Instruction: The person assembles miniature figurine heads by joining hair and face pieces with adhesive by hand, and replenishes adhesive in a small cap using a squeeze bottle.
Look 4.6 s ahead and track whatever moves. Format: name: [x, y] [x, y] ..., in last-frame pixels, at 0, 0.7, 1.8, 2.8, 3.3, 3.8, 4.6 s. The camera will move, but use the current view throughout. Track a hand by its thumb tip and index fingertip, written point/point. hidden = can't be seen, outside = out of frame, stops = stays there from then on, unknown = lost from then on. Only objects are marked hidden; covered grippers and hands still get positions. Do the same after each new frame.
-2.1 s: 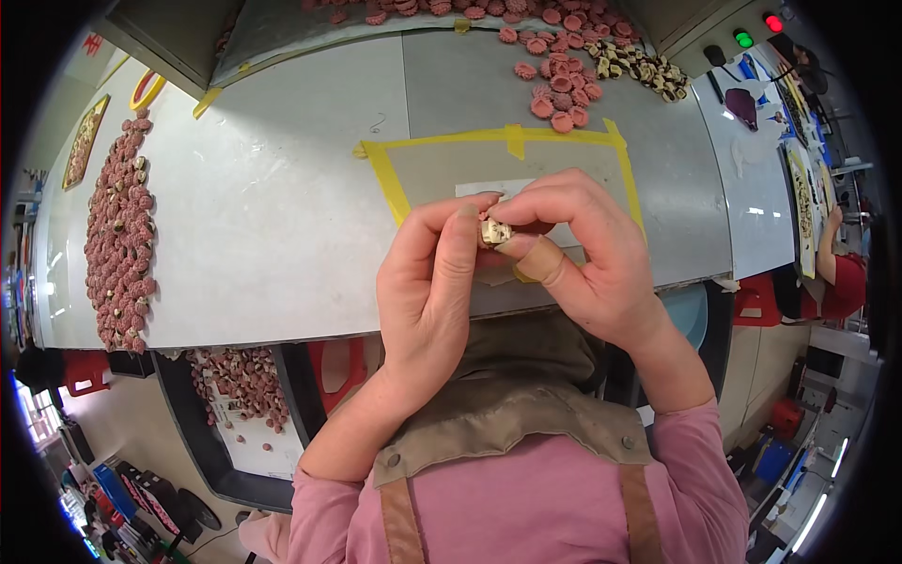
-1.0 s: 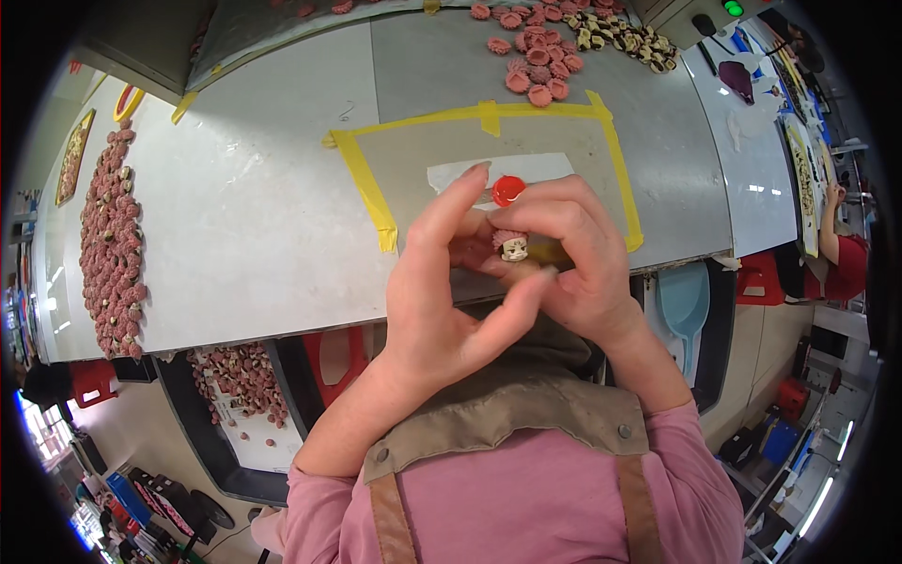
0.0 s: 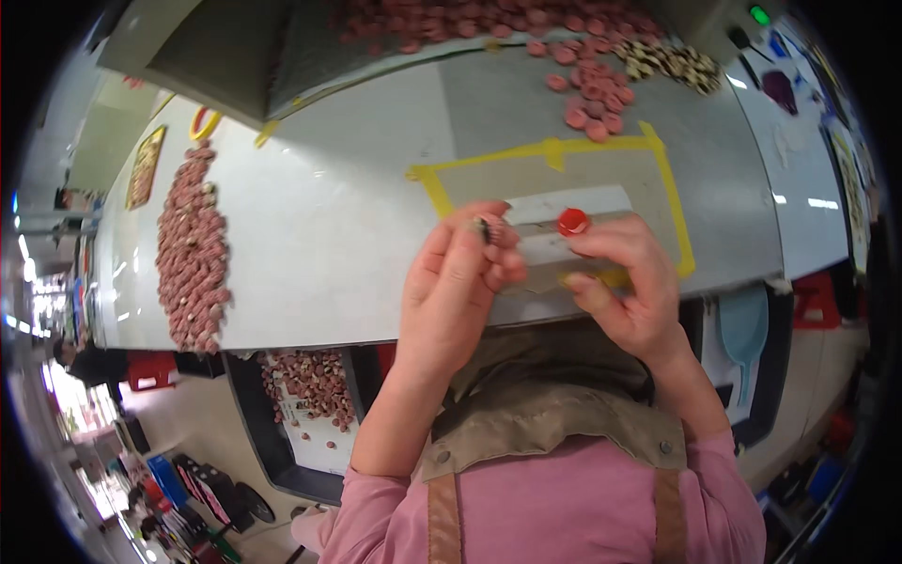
cream figurine face piece: hidden hidden [631, 215] [544, 245] [535, 245] [539, 240] [507, 266]
pink figurine hair piece: hidden hidden [439, 208] [482, 253] [482, 252] [491, 257] [492, 269]
left hand: [465, 227]/[500, 204] [211, 185]/[203, 167] [443, 213]/[447, 188] [463, 260]/[485, 223] [459, 258]/[482, 221] [465, 258]/[489, 226] [484, 283]/[492, 250]
right hand: [573, 286]/[585, 249] [637, 254]/[636, 238] [649, 227]/[630, 207] [567, 254]/[548, 234] [556, 255]/[539, 233] [562, 249]/[545, 231] [519, 281]/[509, 255]

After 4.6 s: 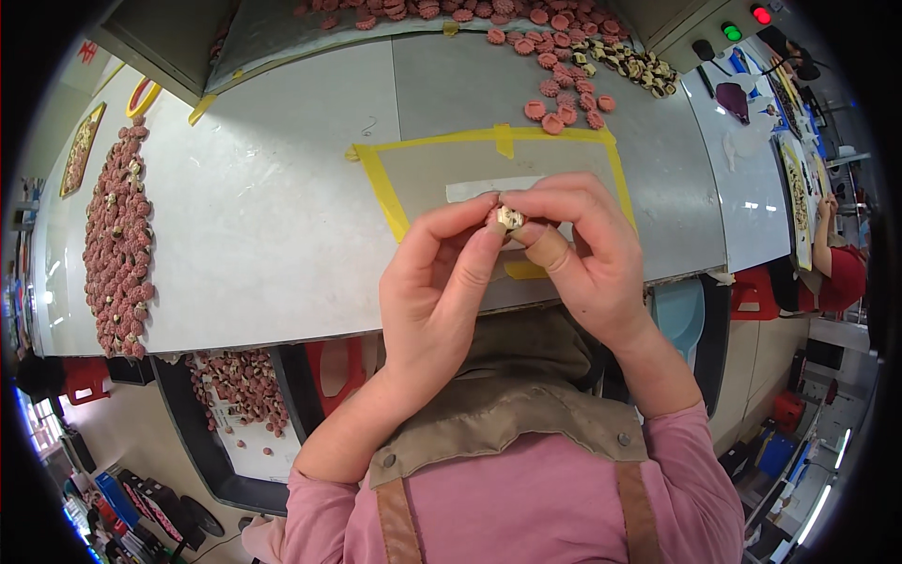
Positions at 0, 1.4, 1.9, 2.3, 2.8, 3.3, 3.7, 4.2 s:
cream figurine face piece: hidden hidden hidden hidden [614, 182] [597, 194] [547, 211] [541, 214]
pink figurine hair piece: hidden hidden hidden hidden [460, 34] [393, 90] [420, 177] [457, 215]
left hand: [489, 236]/[492, 199] [197, 118]/[196, 116] [212, 119]/[209, 96] [495, 57]/[496, 47] [464, 51]/[460, 24] [402, 95]/[401, 73] [418, 181]/[424, 148] [436, 219]/[453, 175]
right hand: [524, 235]/[516, 204] [632, 226]/[631, 196] [660, 169]/[654, 153] [588, 75]/[582, 62] [625, 199]/[616, 176] [617, 201]/[605, 179] [567, 219]/[554, 200] [561, 222]/[551, 205]

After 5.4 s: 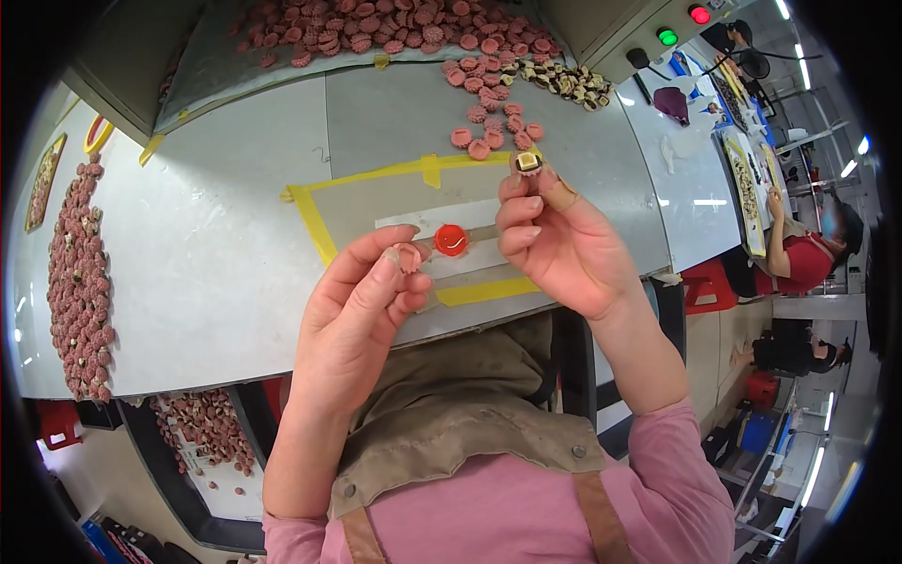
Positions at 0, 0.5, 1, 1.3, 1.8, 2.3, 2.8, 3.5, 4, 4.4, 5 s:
cream figurine face piece: [528, 162] [455, 237] [443, 247] [422, 249] [420, 254] [456, 292] [433, 291] hidden hidden hidden hidden
pink figurine hair piece: [406, 258] [389, 256] [383, 266] [392, 266] [406, 254] [442, 285] [424, 284] hidden hidden hidden hidden
left hand: [384, 258]/[404, 228] [364, 260]/[388, 226] [354, 270]/[381, 231] [363, 275]/[383, 238] [394, 276]/[395, 245] [433, 299]/[411, 244] [444, 308]/[414, 254] [81, 215]/[74, 206] [441, 87]/[440, 70] [371, 112]/[368, 97] [390, 285]/[397, 242]
right hand: [550, 174]/[526, 161] [479, 242]/[468, 224] [469, 254]/[452, 235] [447, 255]/[428, 228] [430, 274]/[426, 240] [443, 309]/[447, 265] [438, 296]/[433, 268] [600, 234]/[596, 223] [519, 84]/[507, 67] [552, 100]/[548, 88] [552, 233]/[548, 217]

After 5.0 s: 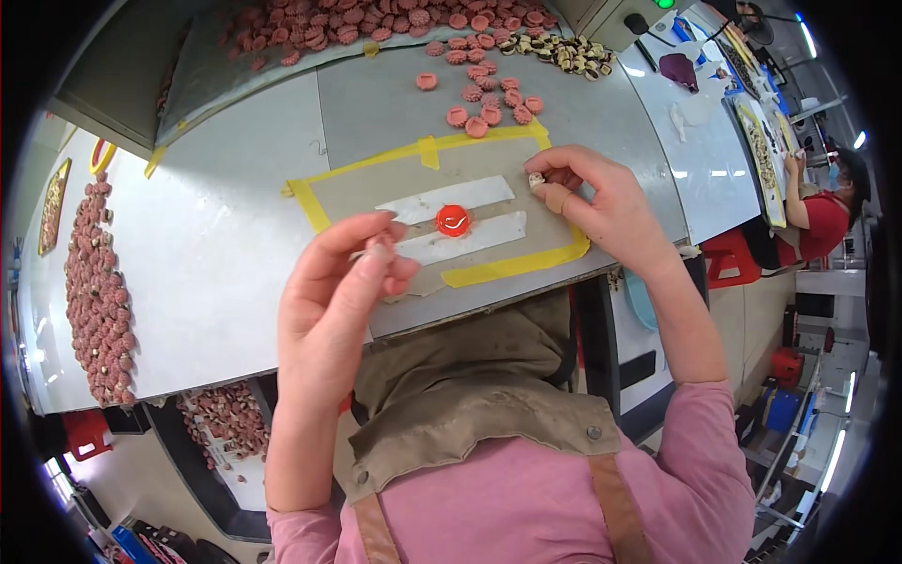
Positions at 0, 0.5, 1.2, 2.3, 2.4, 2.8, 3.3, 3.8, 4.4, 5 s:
cream figurine face piece: [537, 180] [527, 173] [521, 186] [464, 222] [468, 221] [468, 222] [471, 209] [450, 229] [428, 235] [477, 146]
pink figurine hair piece: [381, 247] [368, 240] [362, 247] [361, 249] [362, 249] [363, 250] [368, 249] [393, 251] stops
left hand: [375, 254]/[382, 213] [341, 251]/[362, 209] [337, 260]/[359, 214] [333, 260]/[354, 215] [334, 262]/[355, 217] [338, 262]/[358, 218] [342, 262]/[365, 218] [371, 260]/[391, 224] [368, 258]/[394, 223] [358, 252]/[391, 227]
right hand: [546, 196]/[541, 180] [550, 180]/[531, 161] [540, 194]/[526, 173] [487, 224]/[471, 208] [493, 225]/[477, 210] [490, 226]/[477, 210] [491, 217]/[475, 196] [471, 234]/[448, 203] [449, 242]/[426, 208] [503, 155]/[463, 140]

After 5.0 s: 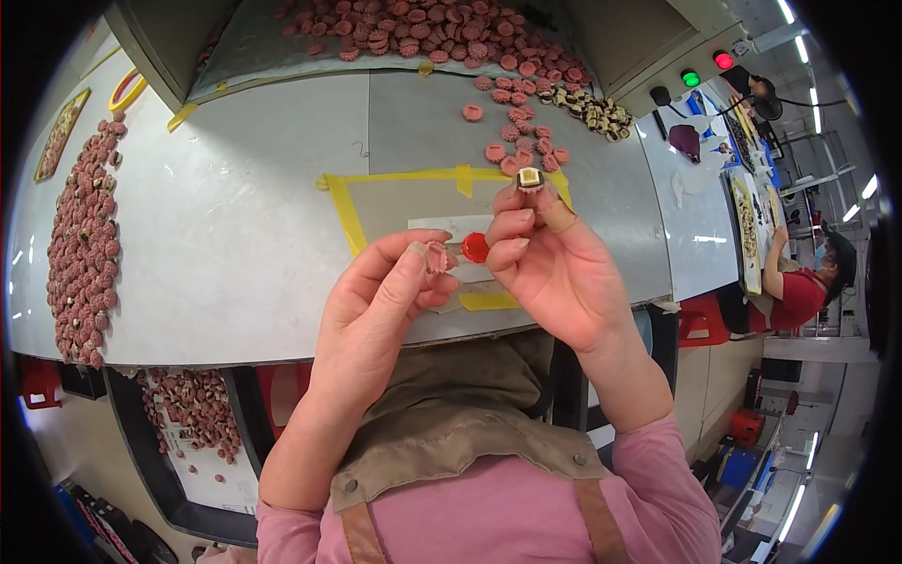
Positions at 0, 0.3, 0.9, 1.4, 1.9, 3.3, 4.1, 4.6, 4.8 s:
cream figurine face piece: [530, 178] [513, 210] [443, 261] [451, 263] [454, 257] [466, 251] [458, 262] [475, 254] [465, 258]
pink figurine hair piece: [437, 258] [439, 255] [432, 259] [442, 259] [440, 255] [454, 251] stops
left hand: [408, 250]/[436, 234] [410, 247]/[437, 232] [411, 250]/[440, 239] [424, 260]/[441, 238] [429, 260]/[445, 236] [440, 256]/[452, 232] [433, 248]/[454, 239] stops
right hand: [551, 191]/[518, 170] [541, 217]/[519, 189] [461, 273]/[456, 249] [465, 271]/[464, 249] [466, 274]/[460, 243] [478, 268]/[469, 237] [465, 277]/[469, 247] [481, 275]/[486, 242] [473, 277]/[476, 248]

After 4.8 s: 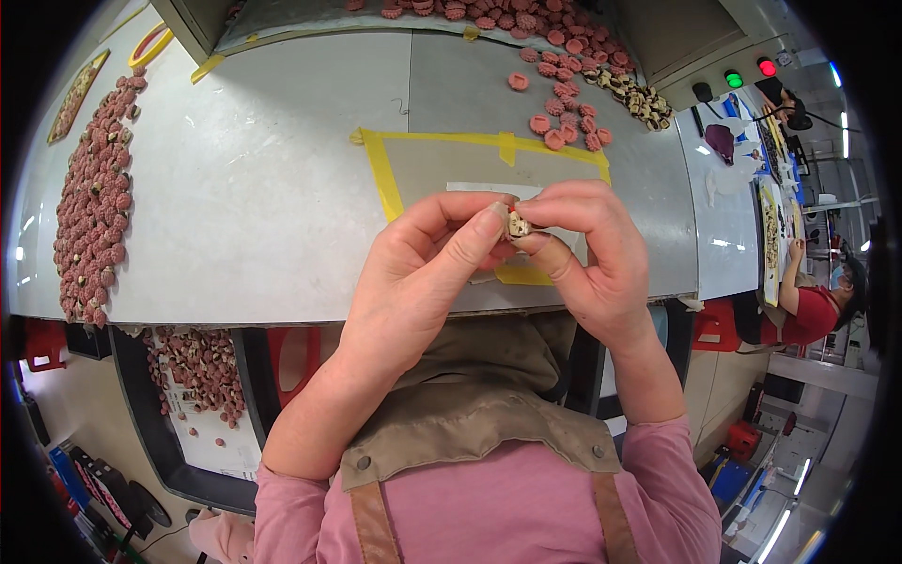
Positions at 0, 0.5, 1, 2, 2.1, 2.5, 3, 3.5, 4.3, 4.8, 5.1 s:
cream figurine face piece: [519, 224] [524, 222] [525, 239] [522, 243] [520, 244] [596, 310] [612, 276] [602, 276] [593, 246] [504, 201] [425, 185]
pink figurine hair piece: [506, 220] [515, 219] [516, 235] [520, 230] [518, 231] [595, 301] [610, 269] [600, 269] [599, 250] [516, 204] [441, 186]
crumpled white tissue: [710, 190] [710, 190] [710, 190] [710, 190] [710, 190] [710, 190] [694, 183] [665, 244] [688, 178] hidden hidden
left hand: [487, 213]/[506, 206] [499, 220]/[512, 199] [502, 230]/[498, 182] [518, 257]/[497, 191] [515, 256]/[497, 195] [587, 317]/[607, 286] [607, 286]/[610, 258] [597, 283]/[599, 257] [595, 244]/[596, 227] [485, 195]/[513, 178] [397, 196]/[411, 162]
right hand: [524, 245]/[532, 214] [527, 245]/[532, 210] [514, 256]/[525, 210] [522, 257]/[539, 213] [530, 260]/[549, 210] [696, 246]/[701, 233] [692, 199]/[689, 187] [646, 284]/[644, 265] [678, 221]/[687, 198] [674, 220]/[680, 202] [670, 222]/[672, 208]

